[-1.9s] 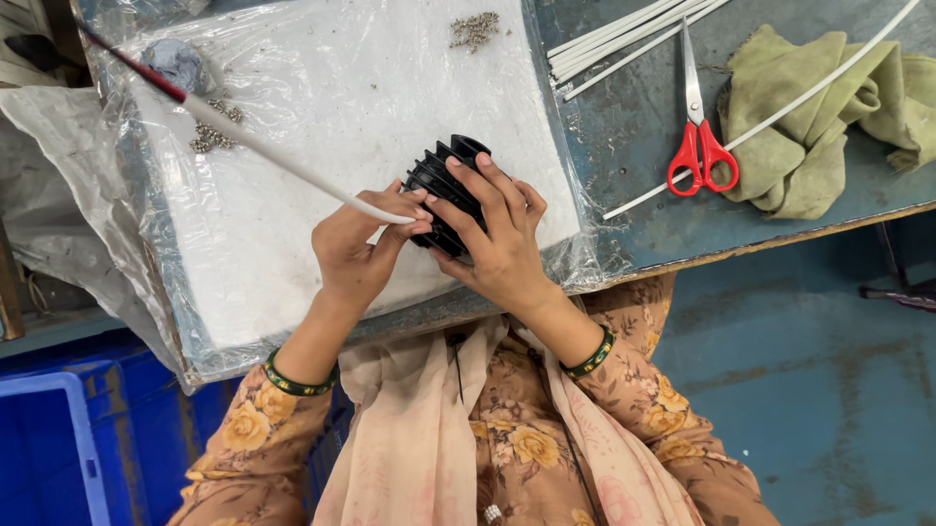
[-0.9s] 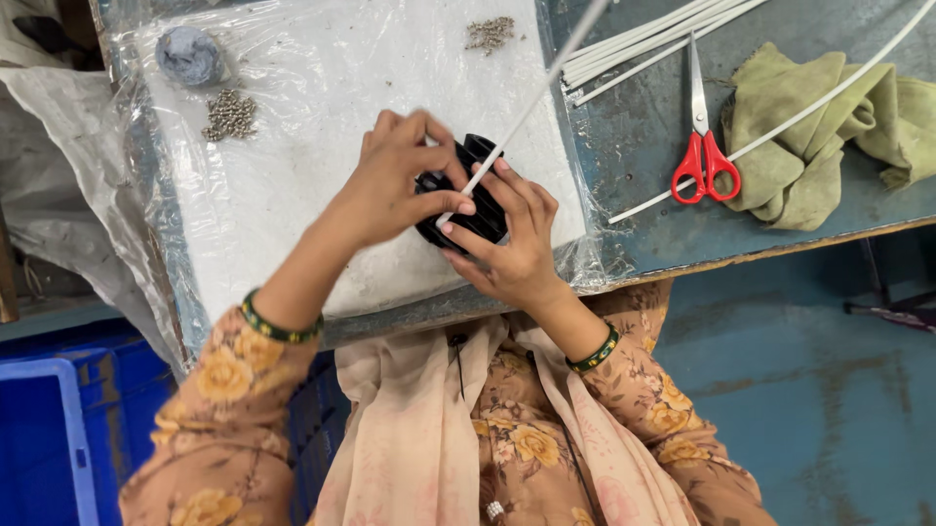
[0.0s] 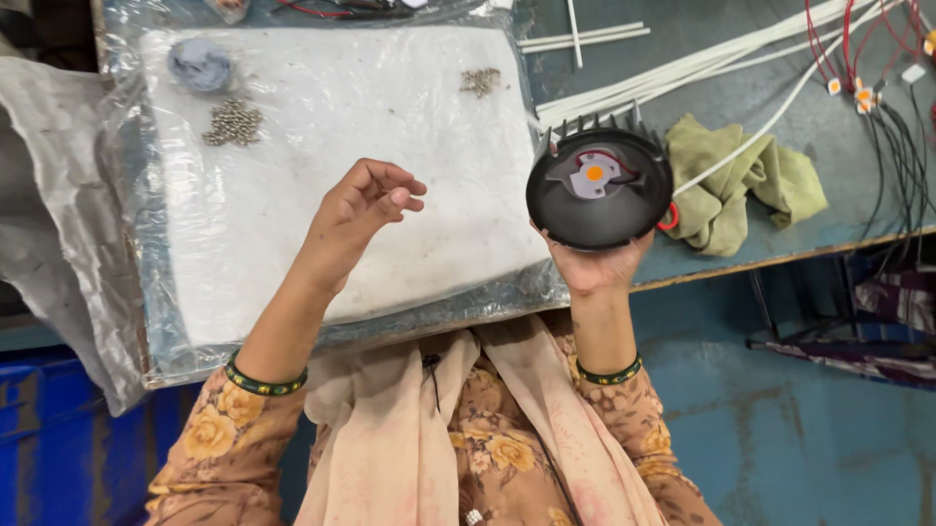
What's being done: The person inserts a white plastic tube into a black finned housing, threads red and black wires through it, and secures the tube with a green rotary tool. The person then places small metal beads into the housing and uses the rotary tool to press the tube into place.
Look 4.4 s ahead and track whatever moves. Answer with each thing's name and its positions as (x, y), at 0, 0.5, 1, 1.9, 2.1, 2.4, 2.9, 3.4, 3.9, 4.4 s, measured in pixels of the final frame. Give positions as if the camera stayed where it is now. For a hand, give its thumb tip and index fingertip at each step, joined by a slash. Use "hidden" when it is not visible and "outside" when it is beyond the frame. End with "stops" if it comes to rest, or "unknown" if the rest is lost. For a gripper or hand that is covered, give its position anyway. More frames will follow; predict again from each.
black finned housing: (600, 183) (575, 216) (574, 215) (557, 231) (552, 232) (550, 233) (540, 234) (533, 230) stops
white tube with red and black wires: (475, 152) (438, 157) (427, 167) (427, 171) (422, 171) (419, 175) (410, 174) stops
left hand: (404, 190)/(407, 180) (579, 188)/(579, 142) (559, 181)/(568, 148) (532, 207)/(544, 166) (533, 205)/(541, 170) (533, 208)/(536, 178) (519, 194)/(520, 171) (524, 192)/(522, 158) (509, 216)/(503, 167) (515, 210)/(498, 174)
right hand: (656, 201)/(600, 153) (637, 222)/(582, 178) (630, 219)/(577, 177) (629, 221)/(568, 185) (625, 223)/(566, 190) (624, 225)/(573, 188) (613, 215)/(546, 190) stops

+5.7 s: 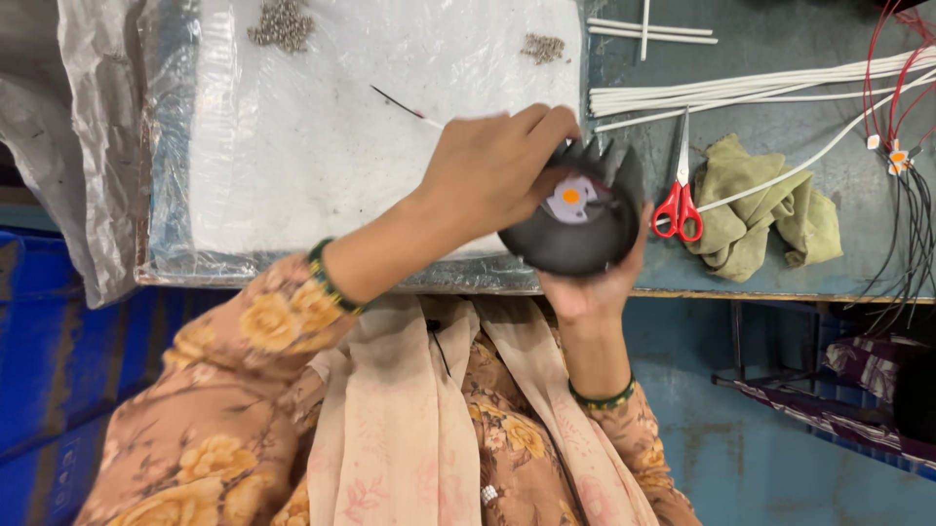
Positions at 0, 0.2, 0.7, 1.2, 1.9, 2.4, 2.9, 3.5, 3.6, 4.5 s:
black finned housing: (570, 205) (558, 222) (494, 182) (504, 178) (500, 178) (500, 182) (493, 177) (489, 174) (490, 173) (485, 181)
white tube with red and black wires: (433, 123) (606, 141) (527, 137) (604, 119) (559, 155) (558, 156) (571, 105) (522, 133) (524, 131) (529, 140)
left hand: (558, 178)/(564, 136) (490, 231)/(538, 157) (521, 157)/(524, 133) (519, 193)/(524, 175) (483, 210)/(476, 194) (481, 208)/(481, 198) (484, 199)/(482, 148) (484, 190)/(482, 131) stops
right hand: (650, 211)/(596, 165) (582, 278)/(612, 197) (460, 225)/(479, 192) (655, 140)/(645, 75) (670, 91)/(664, 99) (672, 87)/(672, 97) outside (448, 227)/(499, 155) (449, 223)/(498, 155) (445, 228)/(495, 167)

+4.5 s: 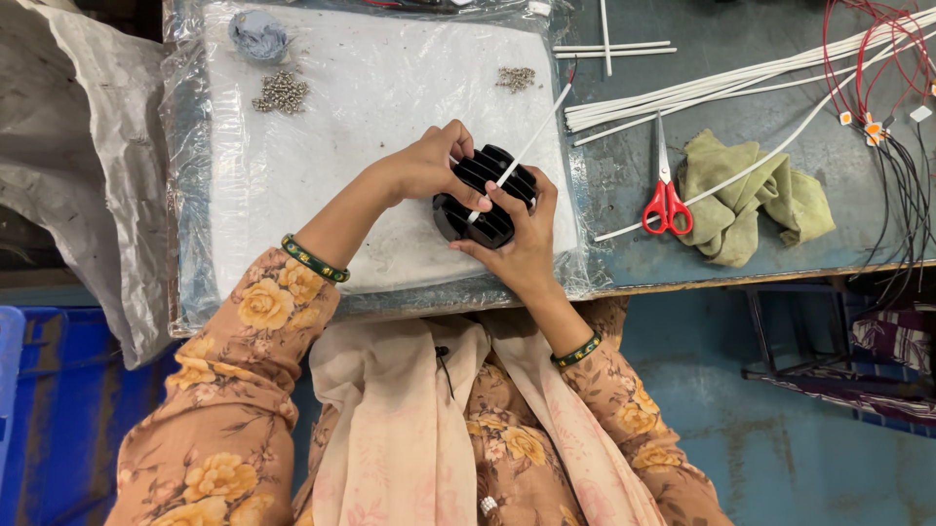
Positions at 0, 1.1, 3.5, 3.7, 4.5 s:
black finned housing: (484, 199) (581, 220) (461, 159) stops
white tube with red and black wires: (519, 156) (461, 201) (477, 107) stops
small clear plastic bag: hidden hidden outside outside (394, 25)
bunch of small black clips: hidden hidden outside outside (398, 20)
left hand: (485, 209)/(473, 154) (566, 256)/(602, 218) unknown
right hand: (453, 247)/(491, 184) (636, 241)/(576, 212) (455, 224)/(461, 156) (454, 225)/(460, 156) (458, 219)/(468, 155)

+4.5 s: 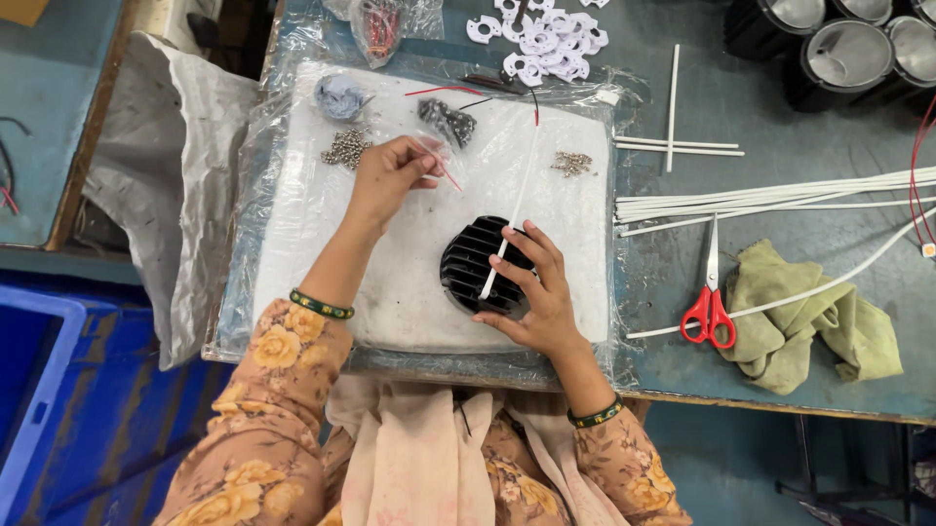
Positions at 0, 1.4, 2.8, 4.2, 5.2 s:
white tube with red and black wires: (516, 212) (524, 208) (524, 208) (520, 231) (500, 228)
small clear plastic bag: (445, 123) (475, 224) (437, 141) (413, 84) (413, 84)
bunch of small black clips: (448, 121) hidden (431, 139) (456, 160) (456, 160)
thin red tie: (443, 165) (480, 207) (422, 131) stops
left hand: (440, 147)/(449, 139) (476, 231)/(476, 213) (420, 139)/(422, 121) (466, 189)/(455, 178) (440, 286)/(449, 269)
right hand: (471, 319)/(492, 261) (492, 232)/(494, 231) (497, 221)/(501, 223) (506, 281)/(504, 252) (485, 275)/(486, 251)

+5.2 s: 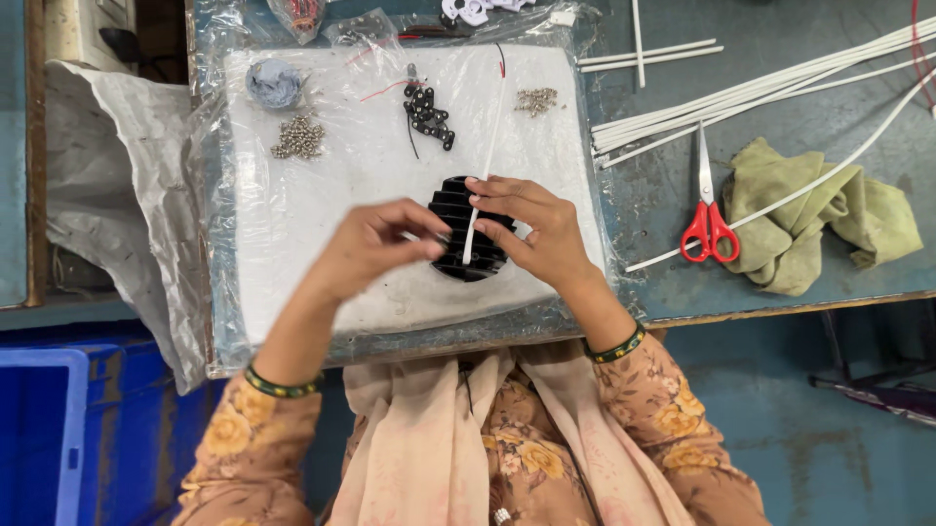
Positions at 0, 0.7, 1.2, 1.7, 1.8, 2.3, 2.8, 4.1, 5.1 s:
white tube with red and black wires: (484, 172) (482, 174) (481, 173) (471, 158) stops
green electric screwdriver: hidden hidden hidden hidden hidden (563, 0) (681, 132) (649, 159) (596, 141)
small black cable clamp: (442, 238) (458, 263) (460, 262) (470, 258) (472, 257) (481, 254) (488, 251) (495, 250) (487, 251)
left hand: (436, 245)/(441, 227) (451, 264)/(457, 249) (455, 267)/(461, 256) (463, 258)/(466, 253) (462, 259)/(465, 249) (469, 266)/(465, 248) (475, 267)/(472, 247) (478, 271)/(475, 248) (481, 288)/(463, 218)

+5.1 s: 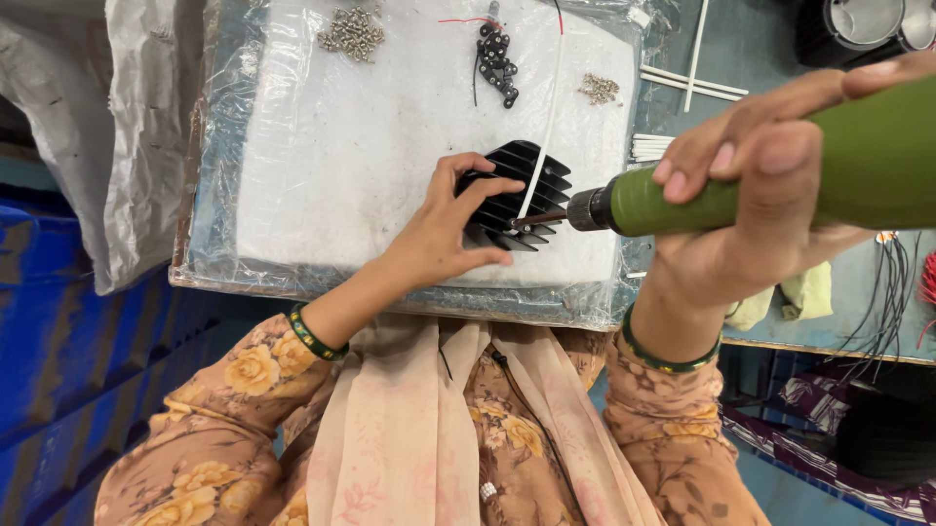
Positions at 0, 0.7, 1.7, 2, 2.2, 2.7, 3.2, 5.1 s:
black finned housing: (513, 196) (508, 211) (519, 208) (519, 207) (519, 206) (518, 207) (519, 202) (523, 164)
white tube with red and black wires: (548, 129) (548, 129) (548, 129) (548, 129) (548, 129) (548, 129) (548, 129) (558, 104)
green electric screwdriver: (775, 172) (785, 206) (795, 237) (788, 228) (786, 229) (790, 227) (796, 246) hidden
small black cable clamp: (519, 226) (519, 226) (522, 233) (524, 232) (524, 233) (523, 233) (523, 235) (521, 124)
left hand: (509, 263)/(515, 191) (507, 260)/(511, 208) (514, 245)/(518, 232) (514, 243)/(517, 230) (515, 243)/(518, 230) (513, 244)/(517, 231) (515, 243)/(517, 231) (525, 200)/(523, 111)
right hand: (793, 146)/(861, 76) (723, 181)/(924, 95) (781, 201)/(887, 135) (797, 195)/(902, 130) (805, 199)/(911, 132) (787, 187)/(876, 134) (710, 196)/(863, 161) unknown

